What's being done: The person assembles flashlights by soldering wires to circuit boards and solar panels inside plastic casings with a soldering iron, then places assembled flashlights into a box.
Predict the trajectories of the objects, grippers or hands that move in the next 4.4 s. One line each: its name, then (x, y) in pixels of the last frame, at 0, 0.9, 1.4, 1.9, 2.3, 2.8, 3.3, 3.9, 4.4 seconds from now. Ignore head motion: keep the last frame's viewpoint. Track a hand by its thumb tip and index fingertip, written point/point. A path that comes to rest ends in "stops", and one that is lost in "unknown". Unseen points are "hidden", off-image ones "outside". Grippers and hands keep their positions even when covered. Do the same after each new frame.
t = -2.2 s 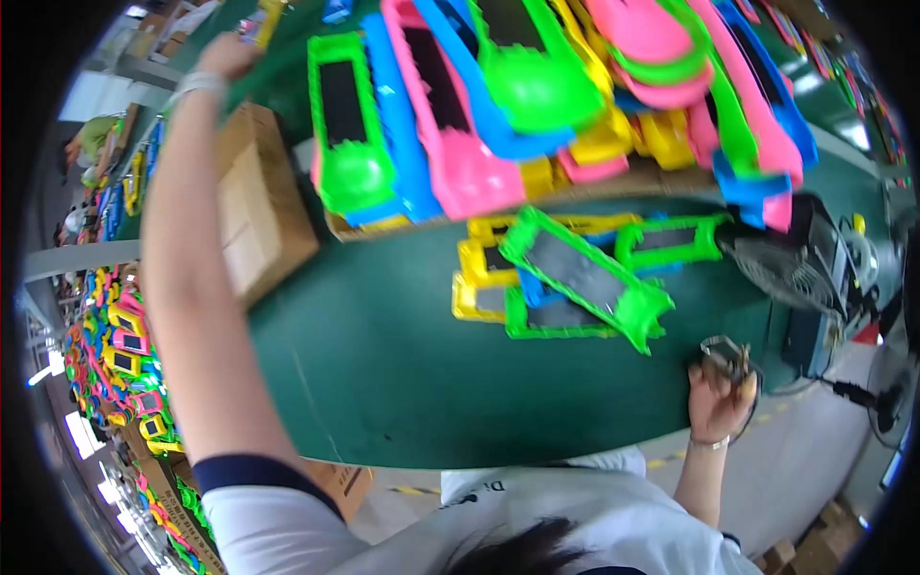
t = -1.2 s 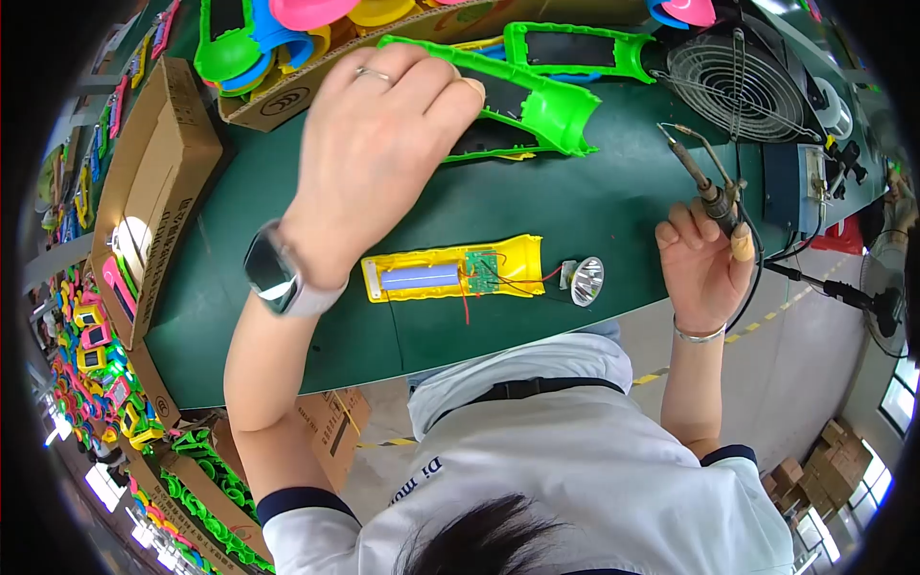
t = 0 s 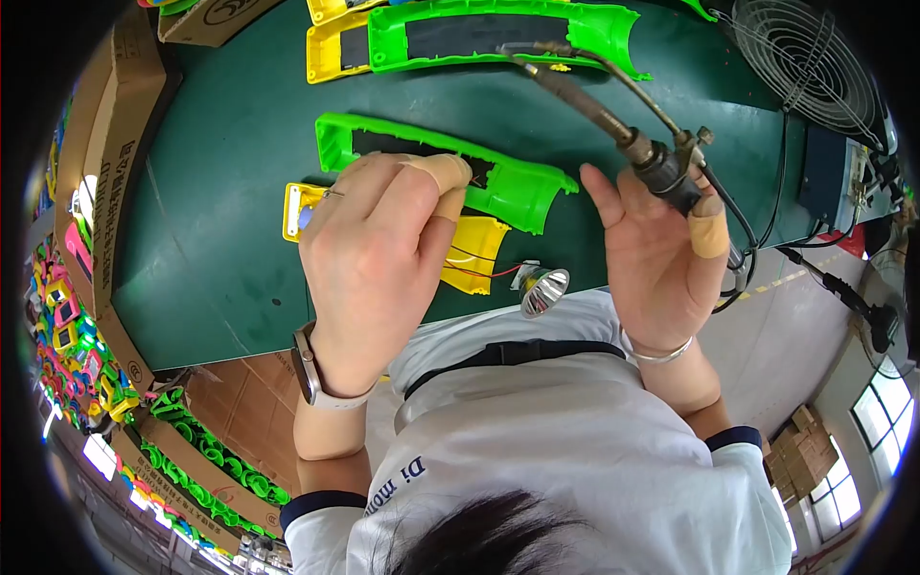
soldering iron with solder feed tube: (661, 170) (639, 225) (616, 218) (627, 224) (675, 210) (686, 206) (703, 201) (558, 154) (554, 156)
left hand: (446, 197)/(452, 179) (443, 175)/(446, 162) (443, 172)/(446, 161) unknown
right hand: (697, 207)/(690, 158) (640, 246)/(662, 208) (614, 241)/(635, 207) (632, 245)/(652, 208) (705, 231)/(703, 196) (722, 229)/(709, 196) (746, 237)/(728, 198) (599, 174)/(606, 138) (589, 168)/(596, 132)

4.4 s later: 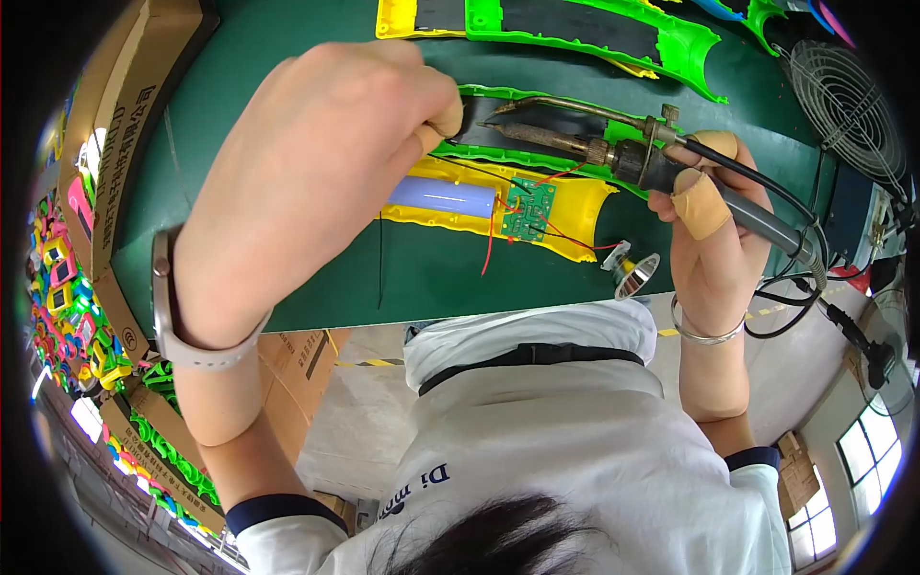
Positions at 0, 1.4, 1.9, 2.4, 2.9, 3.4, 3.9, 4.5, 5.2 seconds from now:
soldering iron with solder feed tube: (640, 164) (688, 166) (711, 188) (721, 243) (665, 281) (638, 274) (659, 269) (690, 257) (677, 253)
yellow flashlight half with battery and circuit board: (486, 203) (486, 203) (486, 203) (486, 203) (501, 202) (506, 205) (507, 206) (490, 206) (489, 197)
left hand: (409, 125)/(423, 112) (451, 114)/(450, 110) (415, 132)/(424, 120) (458, 256)/(480, 251) (472, 240)/(476, 227) (464, 238)/(474, 224) (465, 236)/(471, 222) (459, 209)/(468, 191) (459, 240)/(494, 232)
right hand: (677, 183)/(681, 148) (736, 180)/(710, 145) (762, 217)/(731, 180) (769, 274)/(744, 235) (698, 303)/(696, 265) (660, 291)/(666, 260) (689, 285)/(679, 256) (728, 288)/(714, 246) (715, 272)/(697, 237)

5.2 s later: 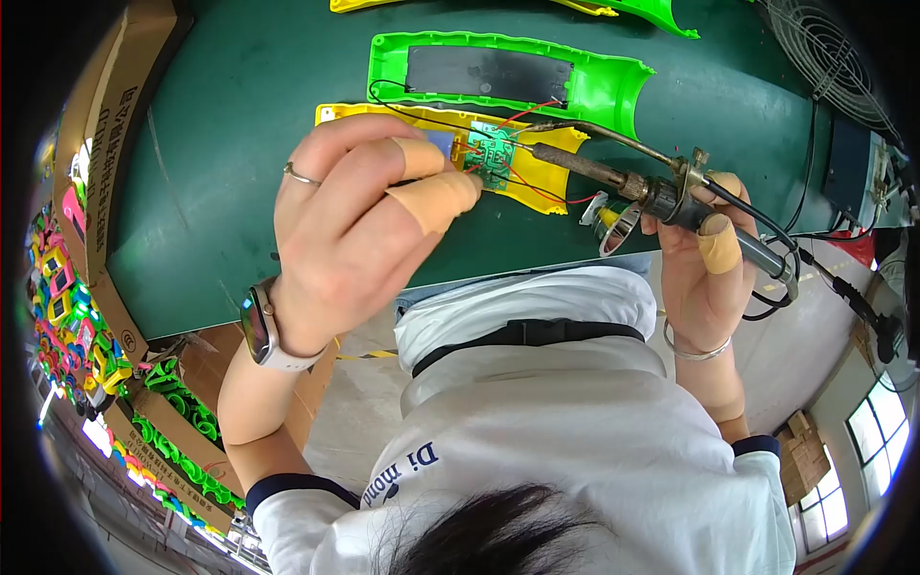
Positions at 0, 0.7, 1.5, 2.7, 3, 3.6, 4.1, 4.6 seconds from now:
soldering iron with solder feed tube: (668, 201) (646, 208) (642, 205) (794, 180) (796, 160) (793, 145) (801, 153) (802, 144)
yellow flashlight half with battery and circuit board: (454, 148) (449, 147) (449, 148) (435, 189) (429, 167) (87, 179) stops
green solar panel casing: (509, 78) (509, 78) (509, 78) (444, 124) (393, 129) (78, 199) (81, 185) (81, 185)
left hand: (429, 199)/(459, 181) (416, 181)/(447, 169) (412, 193)/(449, 169) (388, 188)/(401, 80) (339, 207)/(304, 99) (95, 194)/(81, 215) unknown
right hand: (712, 218)/(690, 184) (679, 212)/(664, 183) (678, 205)/(666, 181) (826, 216)/(803, 174) (824, 196)/(802, 168) (823, 181)/(800, 159) (822, 174)/(801, 135) (827, 172)/(811, 133)

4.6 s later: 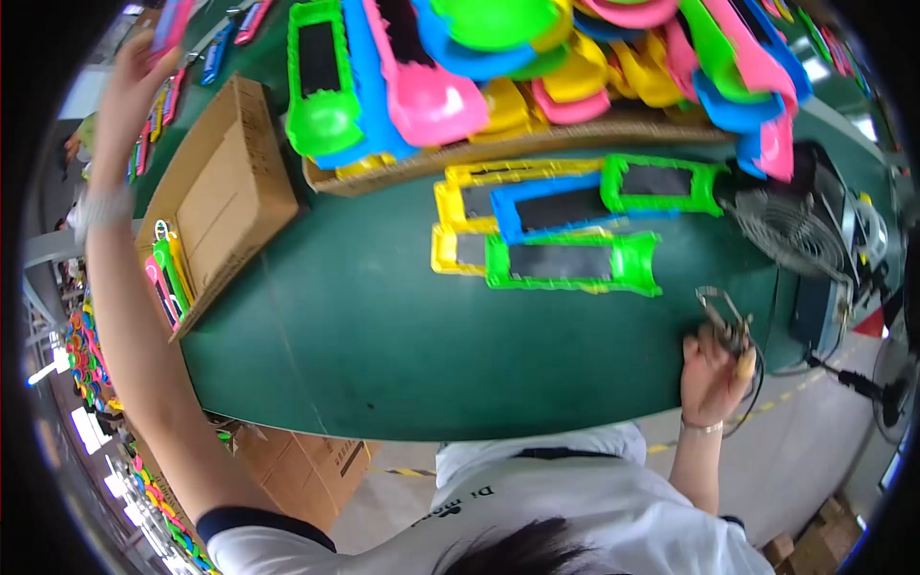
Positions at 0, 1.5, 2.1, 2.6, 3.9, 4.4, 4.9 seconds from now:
soldering iron with solder feed tube: (735, 338) (700, 368) (644, 395) (603, 380) (631, 378) (682, 363) (688, 357)
pink flashlight half with battery and circuit board: (172, 22) (517, 397) stops
green solar panel casing: (572, 263) (560, 363) stops
left hand: (177, 52)/(163, 39) (562, 400)/(567, 395) (482, 368)/(488, 363) (480, 360)/(486, 356) stops
right hand: (755, 353)/(742, 328) (737, 386)/(719, 364) (674, 405)/(669, 366) (621, 389)/(624, 365) (651, 387)/(648, 362) (720, 377)/(692, 355) (723, 372)/(695, 350)

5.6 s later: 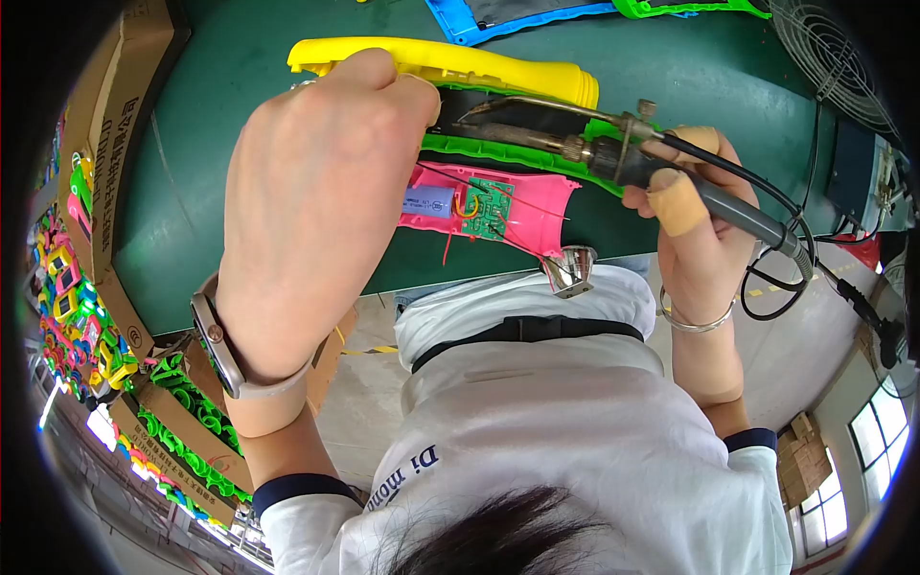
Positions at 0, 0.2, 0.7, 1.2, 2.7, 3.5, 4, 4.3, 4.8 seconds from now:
soldering iron with solder feed tube: (618, 161) (596, 161) (573, 158) (585, 158) (725, 156) (738, 149) (678, 177) (651, 168) (621, 152)
yellow solar panel casing: (448, 68) (448, 68) (448, 68) (448, 68) (448, 68) (458, 15) (441, 45) stops
left hand: (386, 124)/(396, 113) (378, 124)/(394, 114) (388, 116)/(391, 110) (385, 115)/(389, 113) (385, 123)/(394, 111) outside (388, 160)/(391, 137) (396, 144)/(396, 130) (396, 129)/(397, 115)
right hand: (649, 183)/(649, 142) (616, 182)/(619, 147) (597, 182)/(603, 145) (603, 183)/(614, 145) (782, 198)/(746, 146) (792, 193)/(755, 139) (722, 208)/(717, 141) (690, 193)/(695, 133) (659, 171)/(657, 133)

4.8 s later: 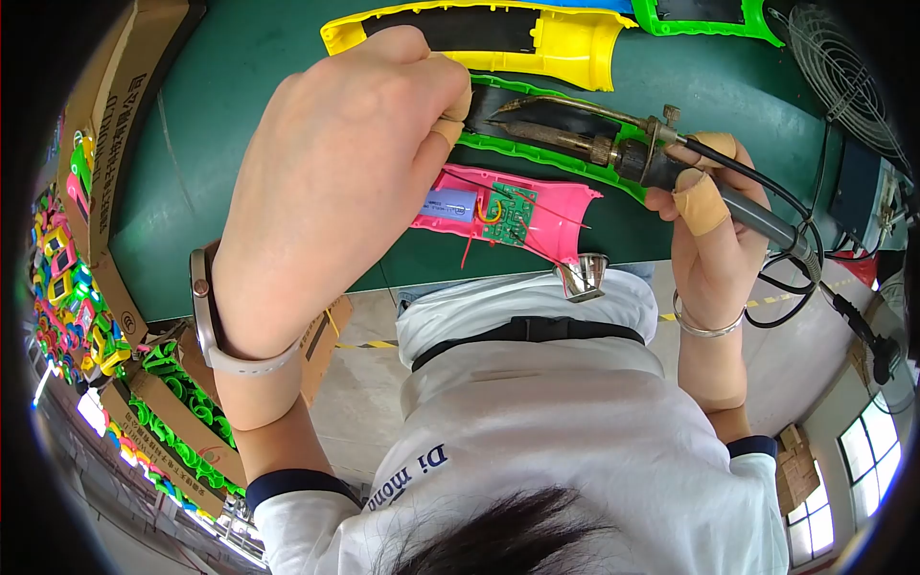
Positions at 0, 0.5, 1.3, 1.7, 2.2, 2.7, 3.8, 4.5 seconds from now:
soldering iron with solder feed tube: (643, 161) (624, 158) (612, 158) (610, 156) (606, 160) (607, 160) (719, 162) (711, 162)
right hand: (680, 182)/(678, 144) (657, 178)/(652, 142) (639, 183)/(633, 152) (637, 181)/(633, 149) (632, 181)/(629, 150) (634, 182)/(630, 151) (763, 190)/(740, 153) (753, 188)/(733, 153)

